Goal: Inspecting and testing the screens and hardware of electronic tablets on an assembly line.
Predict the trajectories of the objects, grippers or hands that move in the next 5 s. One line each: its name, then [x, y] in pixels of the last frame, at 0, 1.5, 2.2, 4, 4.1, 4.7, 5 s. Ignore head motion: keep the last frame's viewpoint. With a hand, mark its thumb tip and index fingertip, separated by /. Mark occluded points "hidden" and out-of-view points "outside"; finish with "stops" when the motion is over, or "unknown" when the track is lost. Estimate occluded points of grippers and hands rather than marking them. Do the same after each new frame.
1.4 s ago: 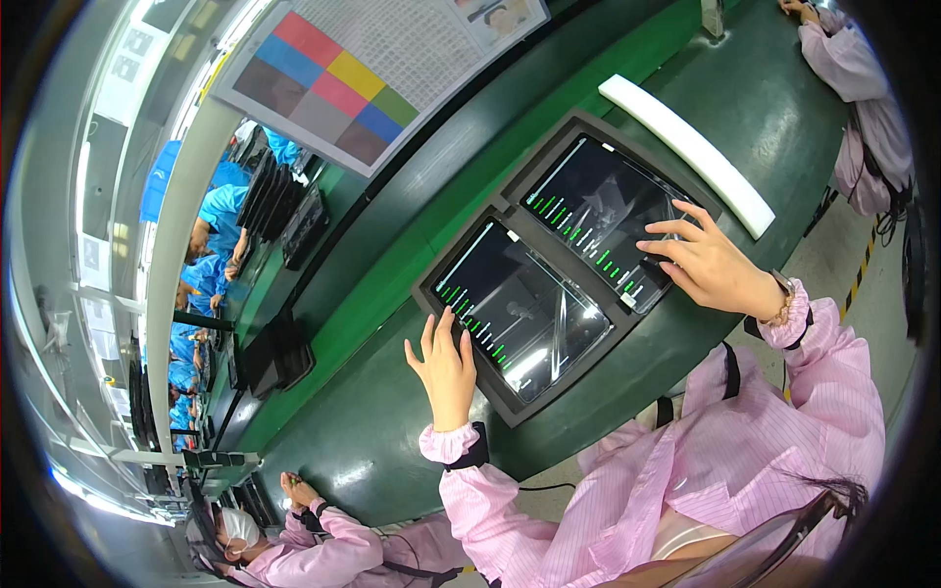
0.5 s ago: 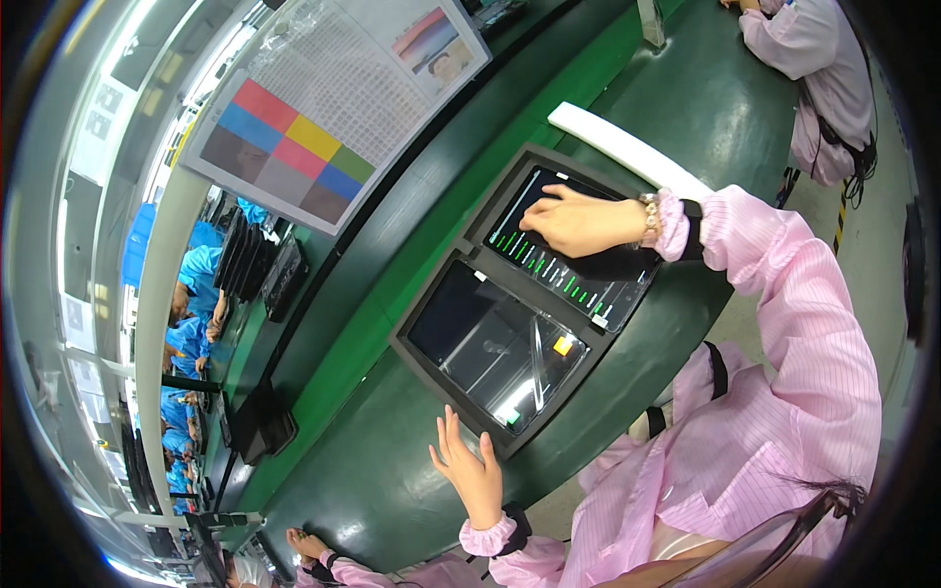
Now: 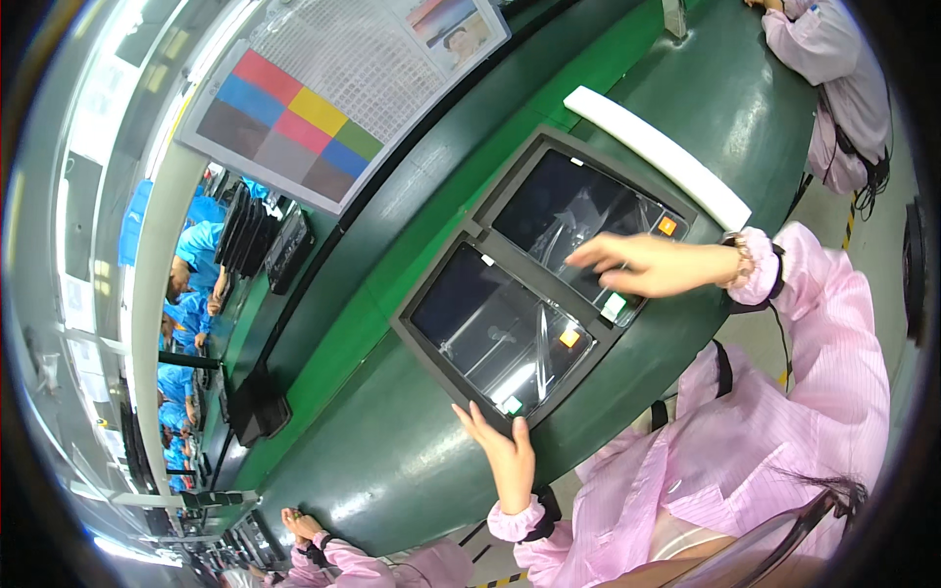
black tablet with protective film: [501, 332] [493, 333] [522, 333] [401, 169] [401, 169] [471, 242] [491, 249]
left hand: [523, 426]/[471, 409] [545, 424]/[477, 412] [484, 425]/[502, 397] [442, 295]/[403, 271] [444, 294]/[404, 270] [418, 312]/[381, 294] [417, 327]/[402, 300]
right hand: [609, 286]/[580, 263] [477, 288]/[469, 282] [544, 276]/[513, 248] [424, 69]/[404, 93] [427, 70]/[403, 91] [515, 143]/[498, 160] [543, 147]/[538, 175]

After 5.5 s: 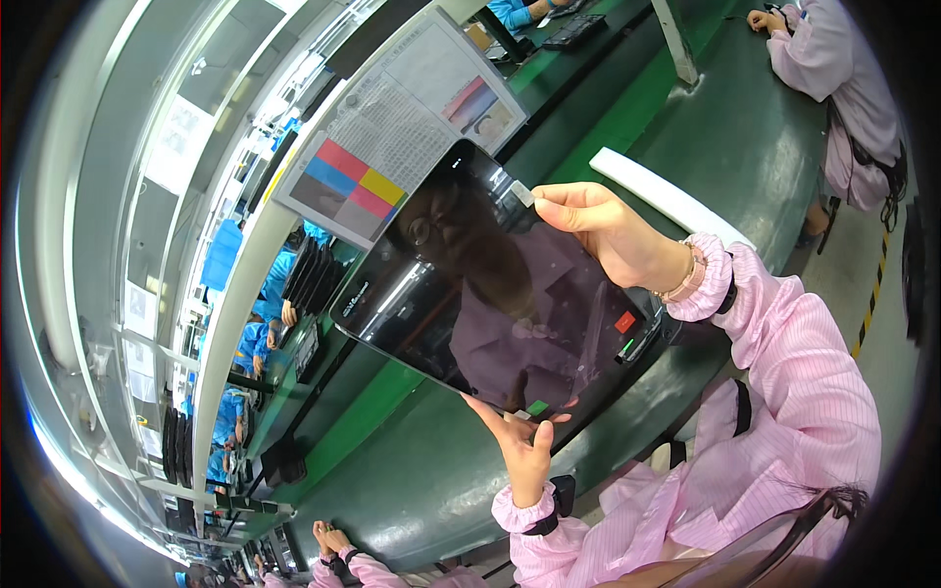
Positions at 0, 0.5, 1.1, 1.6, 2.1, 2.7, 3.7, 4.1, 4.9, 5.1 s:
black tablet with protective film: [482, 291] [487, 292] [471, 314] [476, 315] [479, 326] [554, 362] [548, 339] stops
black tablet with protective film: [635, 341] [635, 341] [635, 341] [635, 341] [635, 341] [635, 341] [606, 285] [606, 283] [577, 329] [579, 341]
left hand: [552, 420]/[459, 394] [559, 422]/[464, 403] [552, 429]/[461, 410] [548, 428]/[460, 411] [522, 437]/[462, 414] [503, 434]/[506, 410] [492, 385]/[479, 366] [558, 328]/[577, 327] [541, 379]/[548, 356] [539, 398]/[542, 373]
right hand: [545, 207]/[540, 229] [547, 209]/[543, 230] [544, 219]/[512, 235] [543, 219]/[510, 232] [543, 225]/[532, 245] [560, 177]/[529, 193] [633, 259]/[630, 236] [637, 241]/[630, 238] [595, 216]/[574, 196] [580, 235]/[560, 197]

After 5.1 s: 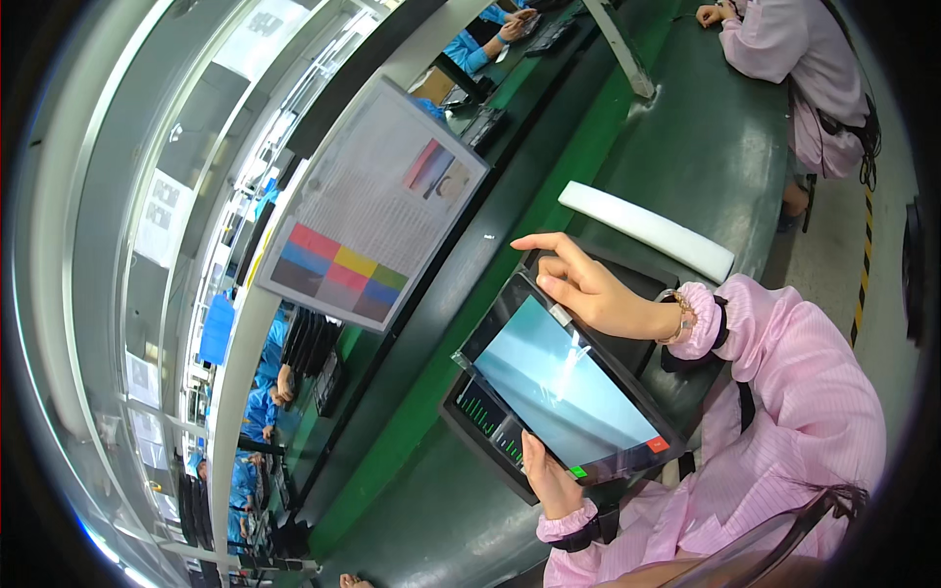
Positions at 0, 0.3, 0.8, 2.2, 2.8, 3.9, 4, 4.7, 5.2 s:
black tablet with protective film: [566, 379] [552, 388] [486, 347] [466, 323] [485, 326] [467, 346] stops
left hand: [533, 440]/[534, 416] [520, 455]/[520, 433] [467, 443]/[465, 419] [424, 383]/[409, 376] [508, 428]/[455, 413] [541, 455]/[462, 446] stops
right hand: [544, 287]/[520, 253] [543, 296]/[523, 290] [509, 279]/[498, 291] [489, 248]/[483, 261] [526, 259]/[513, 260] [505, 276]/[491, 290] stops

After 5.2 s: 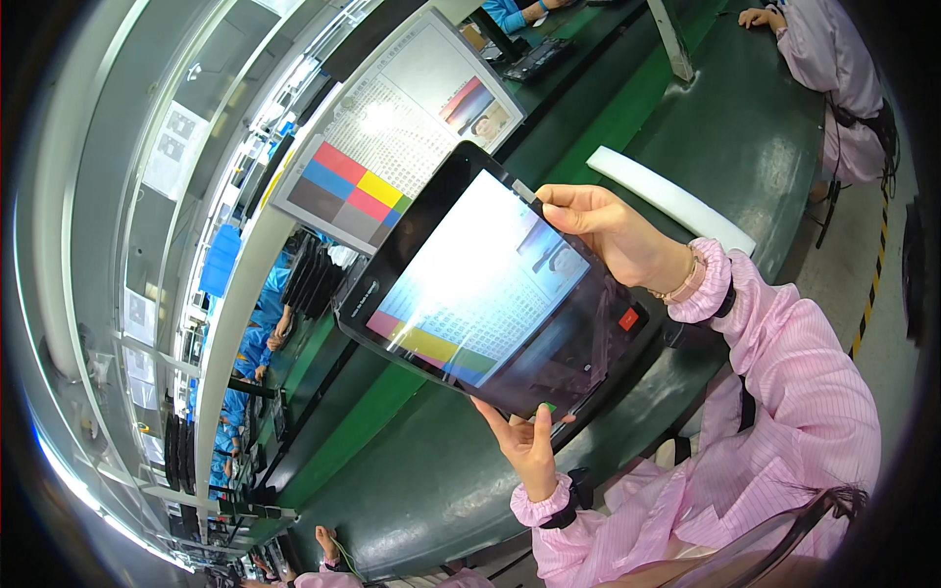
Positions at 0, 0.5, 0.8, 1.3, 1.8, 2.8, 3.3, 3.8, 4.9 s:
black tablet with protective film: [556, 405] [556, 405] [556, 405] [556, 405] [556, 405] [383, 420] [345, 440] [302, 517] [302, 517]
black tablet with protective film: [491, 285] [511, 306] [575, 314] [602, 294] [599, 272] [456, 362] [384, 410] [322, 507] [322, 507]
black two-slot foam tray: [610, 382] [610, 382] [610, 382] [610, 382] [564, 298] [406, 402] [362, 428] [314, 508] [314, 508]
left hand: [545, 413]/[467, 399] [507, 418]/[496, 386] [548, 402]/[548, 377] [567, 343]/[576, 330] [571, 315]/[577, 303] [526, 469]/[522, 441] [487, 562]/[506, 568] [525, 446]/[559, 442] [567, 318]/[576, 304]
right hand: [548, 212]/[530, 225] [556, 233]/[540, 246] [598, 118]/[568, 138] [682, 209]/[669, 210] [686, 232]/[674, 230] [527, 358]/[528, 337] [440, 424]/[443, 411] [523, 303]/[514, 308] [568, 305]/[554, 320]

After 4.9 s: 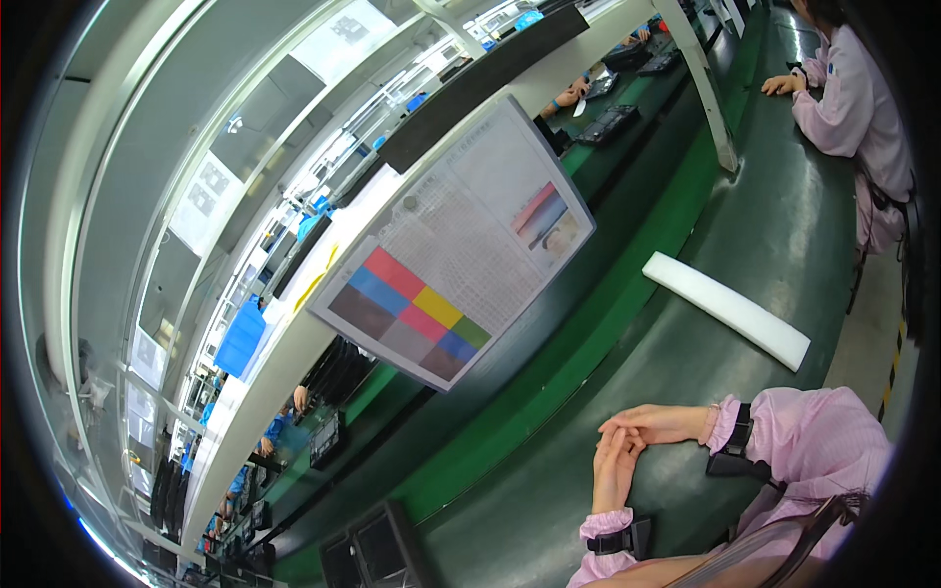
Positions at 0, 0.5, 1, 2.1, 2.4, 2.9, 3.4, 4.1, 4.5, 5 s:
right hand: [620, 422]/[603, 436] [619, 435]/[604, 444] [620, 438]/[604, 444] [624, 438]/[606, 441] [623, 442]/[607, 444] [628, 445]/[609, 447] stops

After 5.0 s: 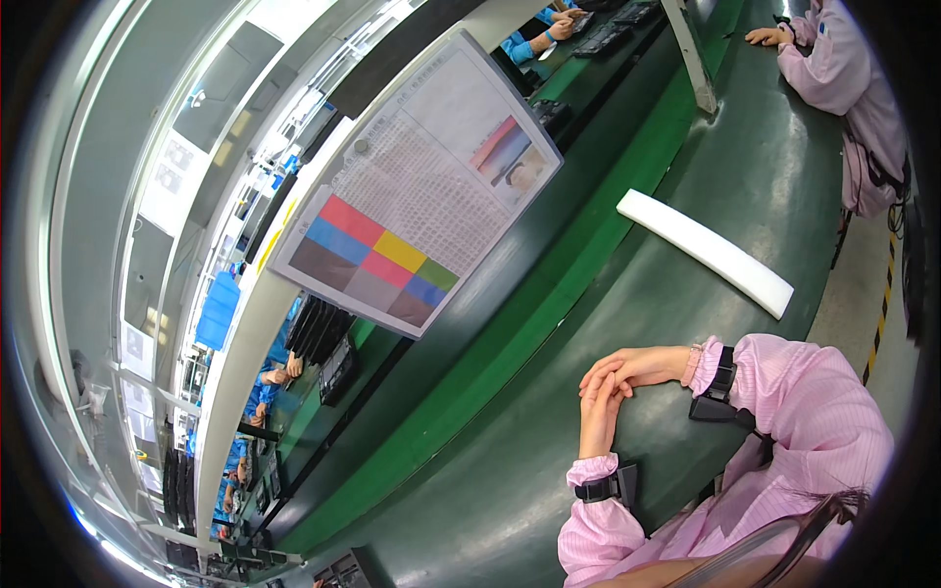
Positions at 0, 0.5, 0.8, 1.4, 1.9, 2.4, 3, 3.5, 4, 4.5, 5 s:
left hand: [610, 379]/[621, 367] [608, 378]/[620, 366] [608, 380]/[621, 366] [606, 379]/[624, 373] [606, 381]/[619, 371] [609, 382]/[622, 368] [608, 381]/[625, 369] [624, 377]/[636, 368] [610, 374]/[619, 370] [622, 369]/[635, 359] [626, 368]/[640, 363]

